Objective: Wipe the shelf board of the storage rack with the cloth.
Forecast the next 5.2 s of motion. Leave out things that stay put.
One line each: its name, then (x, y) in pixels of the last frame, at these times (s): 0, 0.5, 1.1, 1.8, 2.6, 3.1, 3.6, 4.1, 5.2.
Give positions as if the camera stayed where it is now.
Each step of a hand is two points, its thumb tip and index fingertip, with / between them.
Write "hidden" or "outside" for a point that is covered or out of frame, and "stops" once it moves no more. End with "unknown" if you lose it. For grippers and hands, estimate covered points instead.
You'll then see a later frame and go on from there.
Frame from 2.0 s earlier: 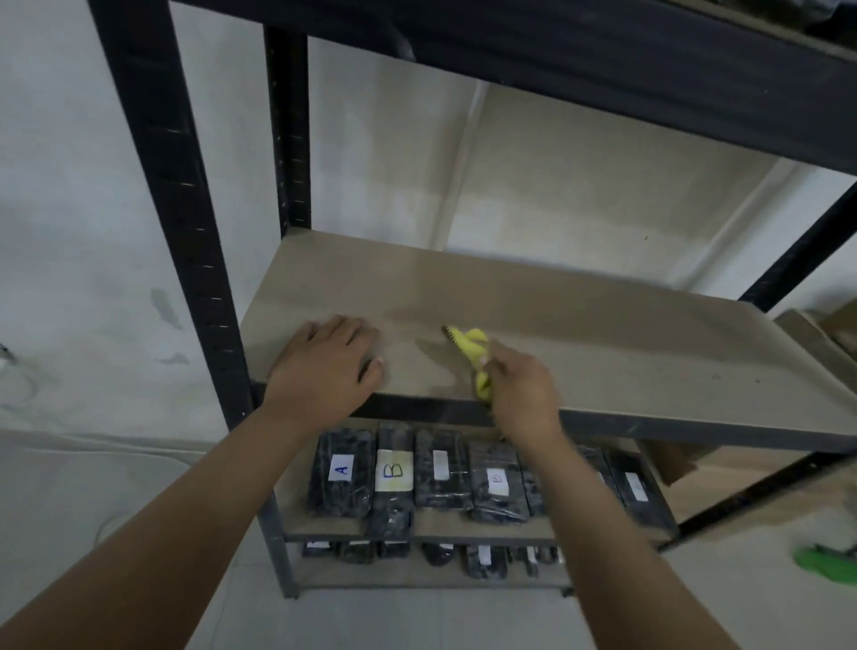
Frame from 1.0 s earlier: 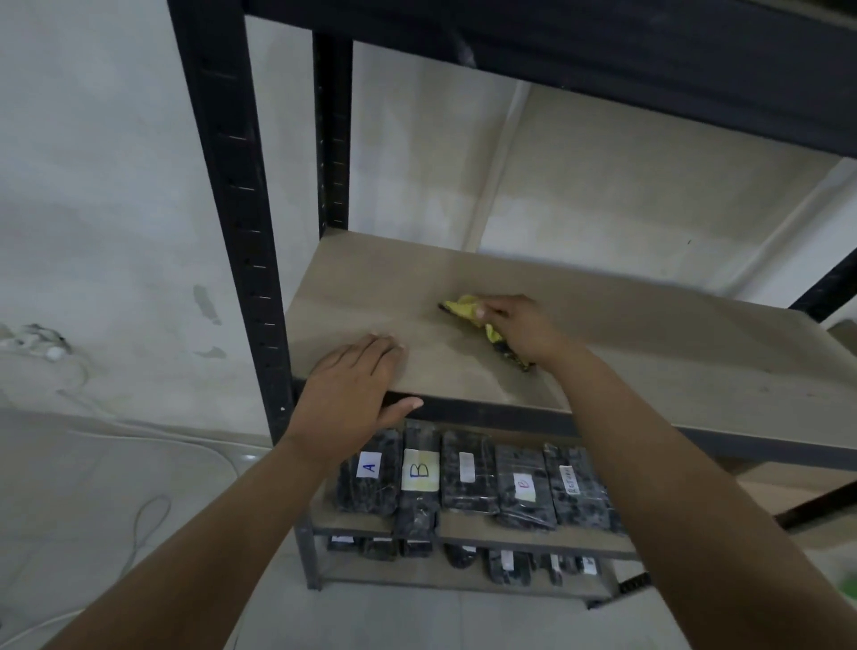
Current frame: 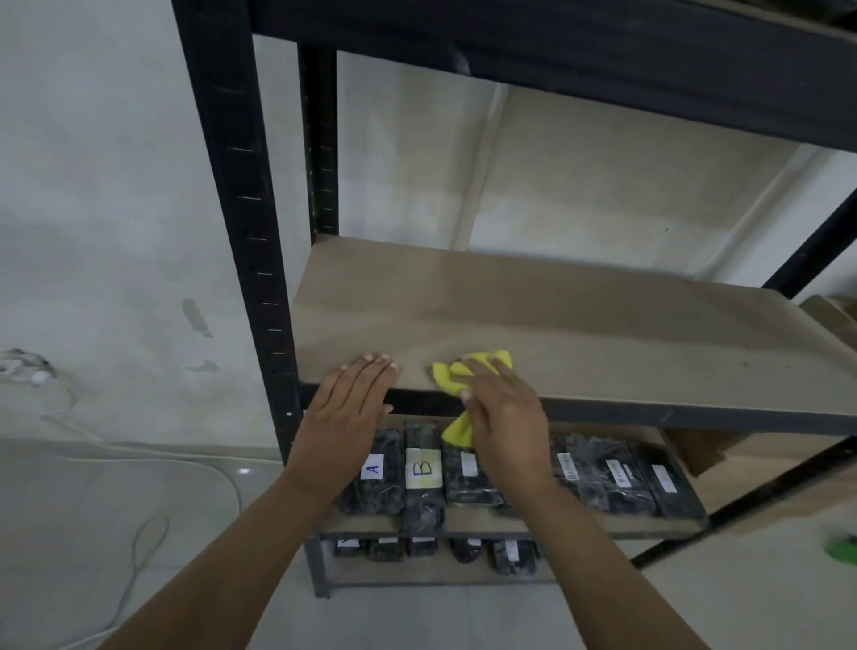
yellow cloth: (469, 383) (513, 317) (435, 259) (435, 255) (424, 254) (410, 330) (405, 288) (451, 296) (422, 336)
left hand: (382, 398)/(379, 364) (390, 399)/(382, 365) (386, 397)/(378, 365) (388, 398)/(382, 363) (377, 397)/(374, 361) (376, 394)/(368, 365) (378, 391)/(367, 364) (370, 404)/(359, 369) (493, 315)/(475, 295)
right hand: (468, 393)/(456, 374) (514, 318)/(517, 301) (440, 263)/(425, 246) (430, 251)/(425, 242) (420, 247)/(421, 232) (410, 331)/(387, 324) (407, 287)/(388, 280) (453, 290)/(439, 279) (521, 334)/(514, 322)

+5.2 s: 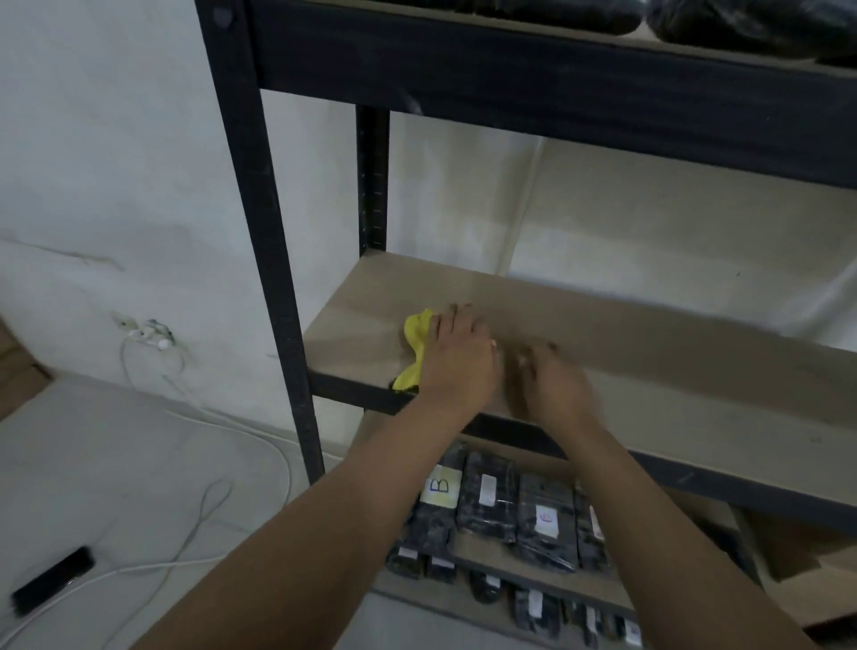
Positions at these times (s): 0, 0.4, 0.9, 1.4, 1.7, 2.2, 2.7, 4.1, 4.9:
yellow cloth: (420, 346) (409, 350) (318, 307) (324, 293) (385, 342) (373, 319) (375, 335) (356, 304) (395, 283)
left hand: (488, 335)/(480, 314) (463, 355)/(457, 320) (350, 315)/(349, 283) (366, 295)/(351, 275) (423, 362)/(420, 334) (373, 331)/(389, 301) (382, 351)/(396, 328) (357, 327)/(375, 298) (403, 291)/(414, 272)
right hand: (526, 360)/(524, 348) (498, 363)/(507, 338) (497, 362)/(508, 337) (494, 361)/(506, 336) (493, 362)/(504, 340) (491, 356)/(502, 335) (491, 359)/(503, 336) (482, 365)/(496, 334) (482, 360)/(499, 329)

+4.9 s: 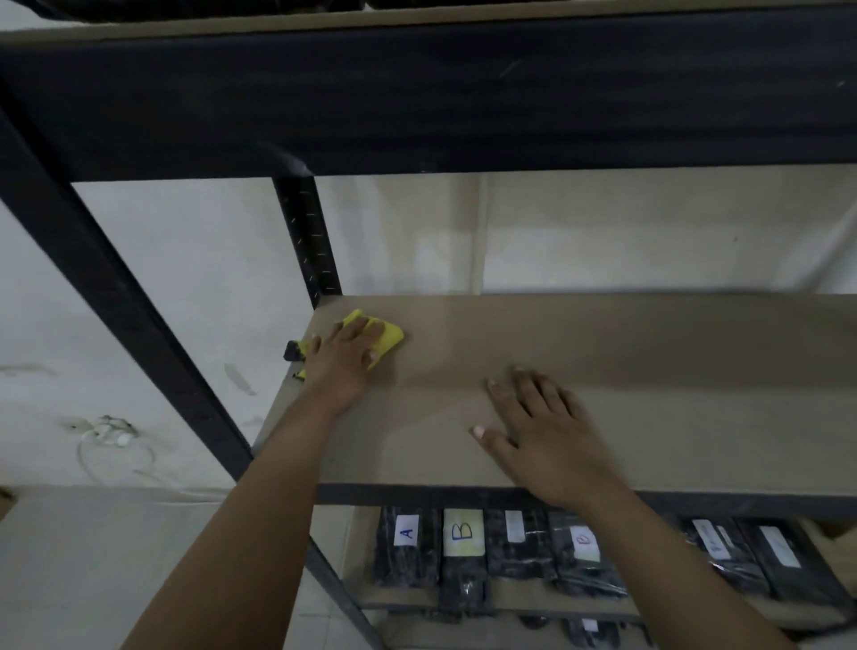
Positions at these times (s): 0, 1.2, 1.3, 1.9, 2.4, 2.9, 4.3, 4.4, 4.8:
yellow cloth: (358, 339) (364, 428) (364, 457) (403, 323) (418, 298) (417, 410) (452, 434) (463, 430) (446, 316)
left hand: (369, 347)/(377, 319) (392, 466)/(407, 426) (384, 497)/(406, 462) (419, 327)/(429, 305) (430, 309)/(439, 283) (433, 434)/(459, 394) (395, 375)/(401, 352) (393, 377)/(398, 349) (390, 382)/(395, 355)
right hand: (481, 423)/(490, 373) (480, 432)/(488, 383) (481, 433)/(488, 381) (481, 425)/(489, 375) (479, 423)/(490, 372) (481, 435)/(492, 379) (434, 447)/(422, 405) (439, 416)/(435, 377) (429, 307)/(446, 284)

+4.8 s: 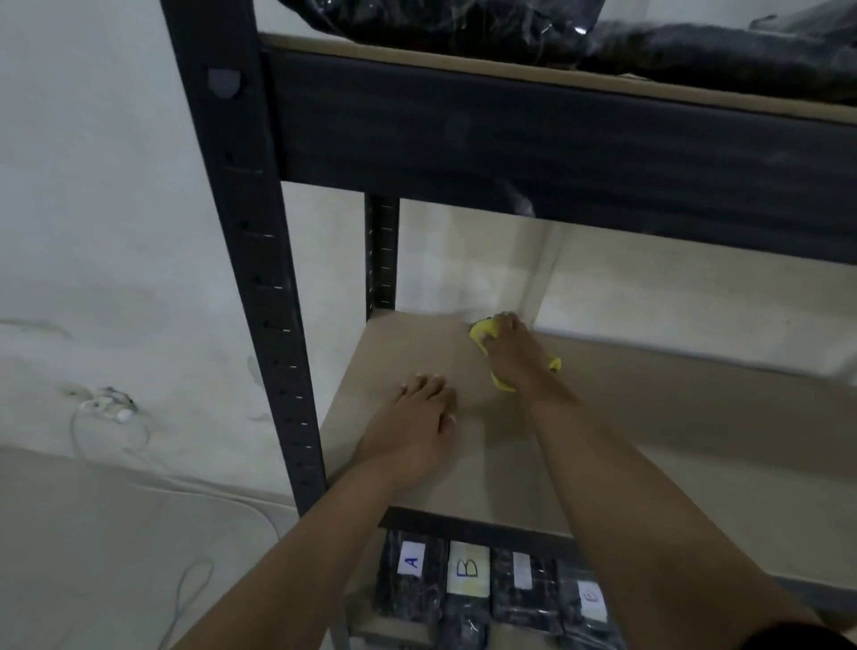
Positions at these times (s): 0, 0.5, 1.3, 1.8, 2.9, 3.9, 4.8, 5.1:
yellow cloth: (498, 348) (499, 382) (380, 466) (476, 415) (577, 398) (673, 523) (700, 438) (766, 416)
left hand: (449, 407)/(452, 379) (488, 517)/(472, 472) (593, 549)/(460, 536) (601, 556)/(450, 528) (467, 403)/(467, 371) (510, 403)/(509, 377) (644, 435)/(641, 409) (640, 431)/(629, 405)
right hand: (484, 337)/(500, 317) (485, 380)/(485, 347) (375, 470)/(345, 429) (482, 422)/(460, 392) (567, 395)/(559, 373) (634, 514)/(636, 480) (705, 445)/(686, 404) (777, 418)/(771, 386)

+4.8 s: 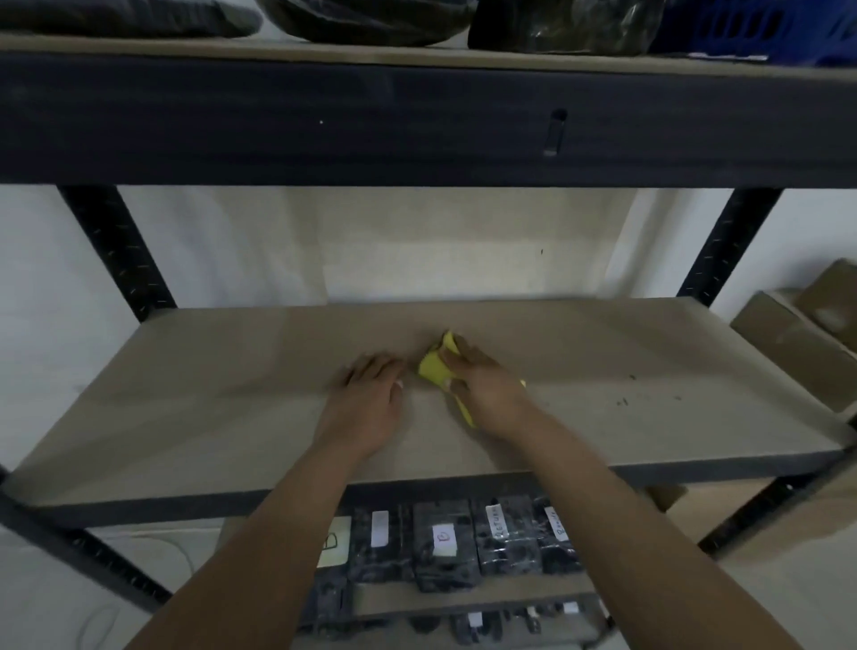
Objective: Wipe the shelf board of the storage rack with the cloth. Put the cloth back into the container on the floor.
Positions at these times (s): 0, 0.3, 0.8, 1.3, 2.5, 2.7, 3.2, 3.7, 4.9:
yellow cloth: (449, 371) (520, 340) (489, 377) (587, 325) (753, 400) (617, 425) (660, 414) (527, 605) outside
left hand: (395, 379)/(402, 356) (395, 376)/(395, 355) (443, 382)/(447, 355) (528, 391)/(505, 361) (518, 405)/(512, 377) (490, 428)/(491, 400) (428, 495)/(434, 445) (432, 558)/(434, 536) outside
right hand: (449, 377)/(439, 343) (523, 340)/(524, 313) (490, 379)/(487, 347) (593, 329)/(585, 307) (751, 417)/(745, 381) (616, 439)/(604, 393) (655, 423)/(642, 393) (541, 603)/(510, 564) outside

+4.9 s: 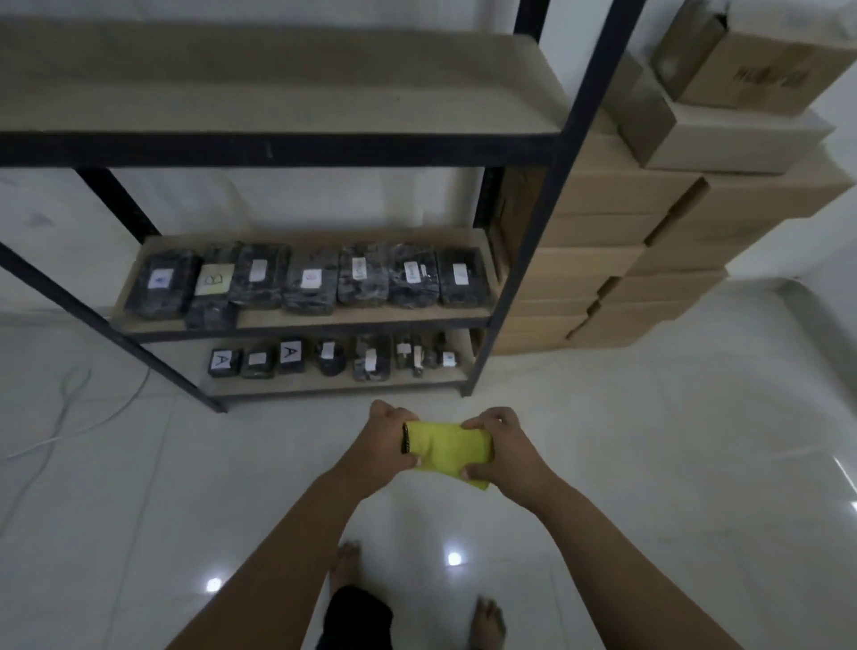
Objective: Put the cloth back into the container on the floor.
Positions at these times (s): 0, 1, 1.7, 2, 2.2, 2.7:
yellow cloth: (447, 449) (545, 444) (521, 444) stops
left hand: (420, 461)/(418, 421) (529, 448)/(526, 429) (508, 449)/(501, 432) stops
right hand: (462, 476)/(461, 427) (560, 451)/(552, 432) (531, 447)/(528, 437) stops

